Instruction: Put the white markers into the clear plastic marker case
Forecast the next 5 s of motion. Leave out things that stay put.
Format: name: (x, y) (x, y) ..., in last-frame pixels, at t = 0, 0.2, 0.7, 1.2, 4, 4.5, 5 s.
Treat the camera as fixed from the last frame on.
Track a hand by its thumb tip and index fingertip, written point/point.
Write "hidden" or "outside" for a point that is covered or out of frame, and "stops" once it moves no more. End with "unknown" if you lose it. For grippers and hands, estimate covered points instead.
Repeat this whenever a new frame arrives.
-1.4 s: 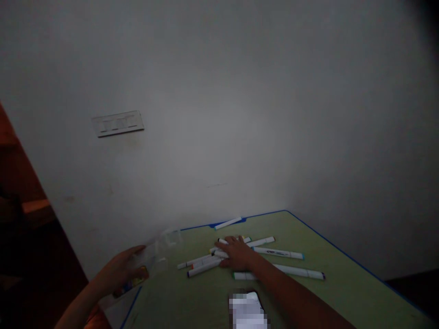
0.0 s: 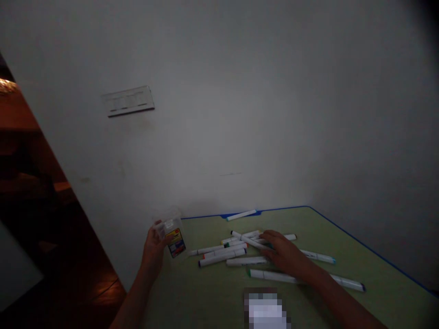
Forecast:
clear plastic marker case: (173, 235) (169, 235) (167, 238) (190, 282) hidden (203, 278) (196, 277)
left hand: (172, 233)/(163, 222) (170, 234)/(159, 222) (170, 239)/(159, 225) (195, 295)/(179, 261) unknown
right hand: (265, 250)/(259, 238) (265, 251)/(258, 239) (268, 239)/(262, 232) (270, 235)/(264, 229) unknown

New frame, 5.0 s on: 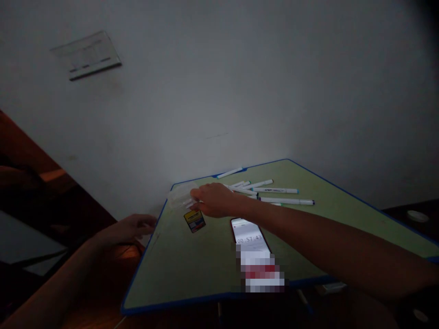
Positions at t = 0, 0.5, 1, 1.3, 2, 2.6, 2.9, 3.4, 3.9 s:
clear plastic marker case: (190, 211) (186, 207) (182, 208) (189, 207) (206, 203) (196, 200) (196, 200) (198, 198) (202, 196)
left hand: (157, 230)/(161, 225) (189, 212)/(190, 198) (181, 215)/(178, 198) (190, 216)/(192, 201) (207, 200)/(199, 185) (197, 200)/(191, 191) (197, 199)/(190, 191) (200, 198)/(194, 188) (205, 196)/(198, 191)
right hand: (193, 206)/(195, 201) (205, 193)/(199, 171) (253, 178)/(249, 174) (252, 179)/(250, 178) (214, 204)/(209, 192) (243, 189)/(242, 194) (246, 188)/(245, 192) (242, 184)/(242, 188) (245, 184)/(244, 187)

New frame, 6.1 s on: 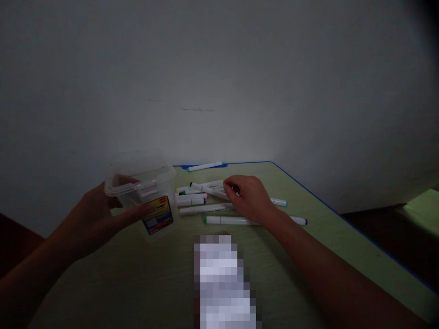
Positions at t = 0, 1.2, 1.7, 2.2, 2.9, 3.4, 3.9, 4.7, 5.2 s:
right hand: (226, 188)/(225, 193) (226, 187)/(225, 195) (226, 188)/(225, 195) (226, 188)/(225, 195) (226, 189)/(225, 196) (231, 187)/(230, 192) (238, 193)/(235, 192) stops

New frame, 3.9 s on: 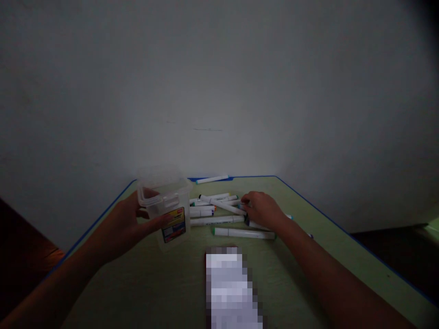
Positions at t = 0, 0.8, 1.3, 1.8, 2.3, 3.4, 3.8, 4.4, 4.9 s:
white marker with light blue ends: (288, 217) (288, 217) (288, 217) (288, 217) (268, 212) (270, 204) (268, 203) stops
right hand: (245, 206)/(242, 204) (248, 210)/(240, 207) (246, 208)/(241, 206) (246, 209)/(240, 206) (248, 209)/(243, 208) (249, 203)/(240, 198) (244, 197)/(236, 191) (243, 195)/(238, 190) (249, 197)/(240, 189)

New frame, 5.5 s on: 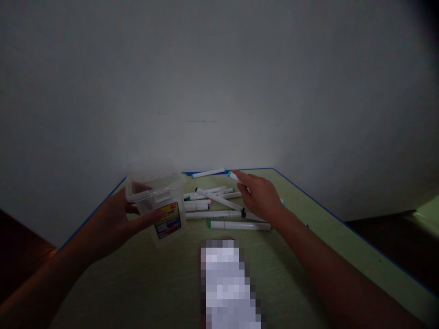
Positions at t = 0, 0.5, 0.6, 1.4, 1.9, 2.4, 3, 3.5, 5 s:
white marker with light blue ends: (254, 188) (249, 185) (248, 185) (244, 183) (243, 185) (243, 183) (241, 179) stops
right hand: (241, 185)/(233, 173) (239, 183)/(234, 169) (240, 183)/(234, 170) (240, 185)/(235, 172) (240, 187)/(234, 178) (245, 188)/(237, 177) (241, 185)/(236, 175) (240, 185)/(237, 179) (239, 185)/(238, 186)

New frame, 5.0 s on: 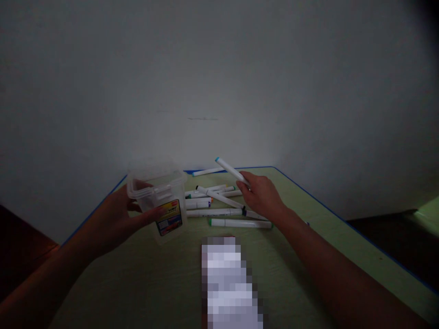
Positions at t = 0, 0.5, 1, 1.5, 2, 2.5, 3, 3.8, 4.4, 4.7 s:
white marker with light blue ends: (240, 178) (240, 177) (240, 177) (240, 177) (240, 177) (241, 177) (241, 177) (248, 171) (192, 111) (135, 172)
right hand: (240, 183)/(239, 184) (240, 183)/(238, 183) (239, 183)/(238, 182) (239, 183)/(238, 182) (240, 183)/(238, 182) (240, 183)/(239, 183) (240, 183)/(238, 183) (246, 174)/(237, 175) (178, 107)/(193, 104) (136, 171)/(134, 169)

